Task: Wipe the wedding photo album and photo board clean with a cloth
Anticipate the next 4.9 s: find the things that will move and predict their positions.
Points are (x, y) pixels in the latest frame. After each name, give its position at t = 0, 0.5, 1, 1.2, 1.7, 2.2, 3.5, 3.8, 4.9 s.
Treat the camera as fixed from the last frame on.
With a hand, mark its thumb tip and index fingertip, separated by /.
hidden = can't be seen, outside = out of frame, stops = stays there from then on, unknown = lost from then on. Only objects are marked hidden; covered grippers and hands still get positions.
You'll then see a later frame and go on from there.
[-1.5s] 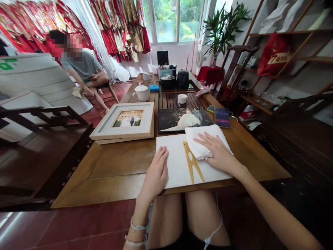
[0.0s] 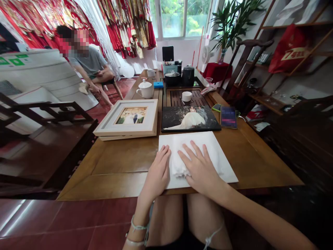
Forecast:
white folded cloth: (197, 160) (196, 170) (199, 140) (213, 144) (215, 155) (226, 173) (187, 137) (196, 175) (193, 161)
right hand: (189, 174)/(178, 154) (198, 193)/(180, 174) (199, 153)/(190, 139) (216, 162)/(200, 143) (226, 174)/(202, 151) (240, 198)/(208, 172) (188, 146)/(182, 144) (195, 201)/(177, 176) (188, 180)/(175, 153)

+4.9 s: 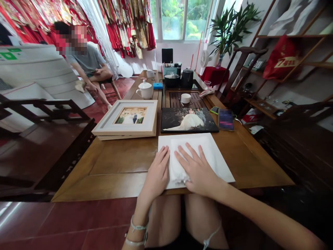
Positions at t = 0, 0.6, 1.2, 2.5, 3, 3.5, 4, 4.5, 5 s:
white folded cloth: (193, 162) (197, 182) (201, 150) (225, 162) (199, 148) (195, 161) (196, 175) (182, 139) (195, 137)
right hand: (187, 180)/(175, 154) (211, 215)/(176, 181) (203, 171)/(182, 151) (235, 183)/(215, 164) (196, 169)/(181, 148) (195, 177)/(177, 156) (186, 201)/(173, 173) (181, 150)/(174, 147) (195, 150)/(184, 140)

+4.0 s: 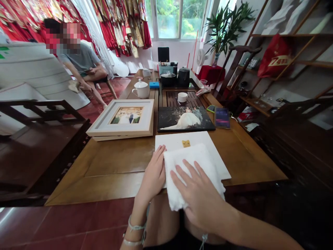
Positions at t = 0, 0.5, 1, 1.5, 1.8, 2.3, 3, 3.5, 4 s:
white folded cloth: (193, 174) (178, 138) (192, 136) (192, 174) (200, 162) (213, 175) (183, 174) (245, 153) (248, 156)
left hand: (165, 162)/(169, 149) (163, 162)/(169, 149) (163, 162)/(169, 149) (164, 162)/(169, 149) (164, 162)/(168, 150) (164, 162)/(169, 150) (155, 156)/(151, 144) (170, 167)/(156, 153) (167, 165)/(156, 153)
right hand: (183, 200)/(170, 172) (178, 149)/(170, 146) (192, 149)/(181, 139) (196, 206)/(171, 176) (209, 183)/(185, 163) (218, 197)/(194, 168) (195, 198)/(171, 182) (245, 169)/(236, 152) (193, 189)/(191, 160)

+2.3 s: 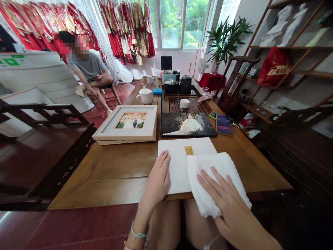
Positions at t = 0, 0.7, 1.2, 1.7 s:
white folded cloth: (216, 182) (187, 180) (248, 160) (251, 163)
left hand: (167, 167)/(172, 155) (159, 161)/(154, 149) (172, 172)/(159, 158) (170, 170)/(159, 158)
right hand: (221, 205)/(197, 174) (198, 205)/(174, 187) (249, 177)/(239, 159) (196, 196)/(194, 166)

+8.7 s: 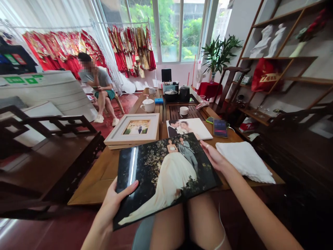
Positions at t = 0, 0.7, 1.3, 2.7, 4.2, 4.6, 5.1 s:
white folded cloth: (243, 160) (243, 160) (243, 160) (243, 160) (239, 156) (241, 157) (218, 151)
dark wedding photo album: (165, 175) (184, 171) (184, 168) (184, 167) (188, 166) stops
left hand: (142, 181)/(133, 175) (163, 170)/(158, 166) (163, 167)/(155, 161) (161, 168)/(152, 158) (164, 165)/(167, 157) (166, 167)/(167, 156) (167, 169)/(168, 157)
right hand: (199, 143)/(195, 144) (208, 193)/(209, 163) (208, 188)/(210, 162) (208, 188)/(211, 164) (244, 171)/(231, 155) (244, 172)/(231, 155) (222, 164)/(215, 148)

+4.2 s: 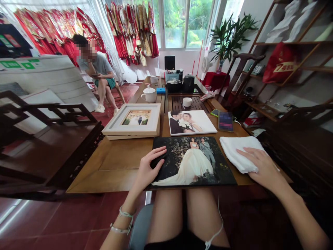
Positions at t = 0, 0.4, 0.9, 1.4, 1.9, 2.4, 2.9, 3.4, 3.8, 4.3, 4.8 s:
white folded cloth: (245, 153) (247, 154) (223, 146) (212, 143) (209, 140) (211, 143) (212, 157) (210, 169) (212, 142) (209, 177) (205, 147)
left hand: (165, 159)/(168, 151) (167, 161)/(168, 149) (167, 162)/(168, 150) (173, 167)/(170, 151) (173, 167)/(170, 150) (173, 167)/(171, 151) (173, 167)/(171, 151) (173, 167)/(171, 150) (173, 168)/(171, 150) (173, 167)/(171, 150) (170, 164)/(170, 151)
right hand: (249, 169)/(237, 151) (249, 169)/(236, 152) (228, 161)/(221, 143) (213, 157)/(202, 141) (210, 153)/(200, 139) (212, 160)/(198, 141) (215, 176)/(198, 154) (213, 191)/(193, 164) (212, 157)/(200, 139) (220, 201)/(194, 174) (202, 162)/(189, 143)

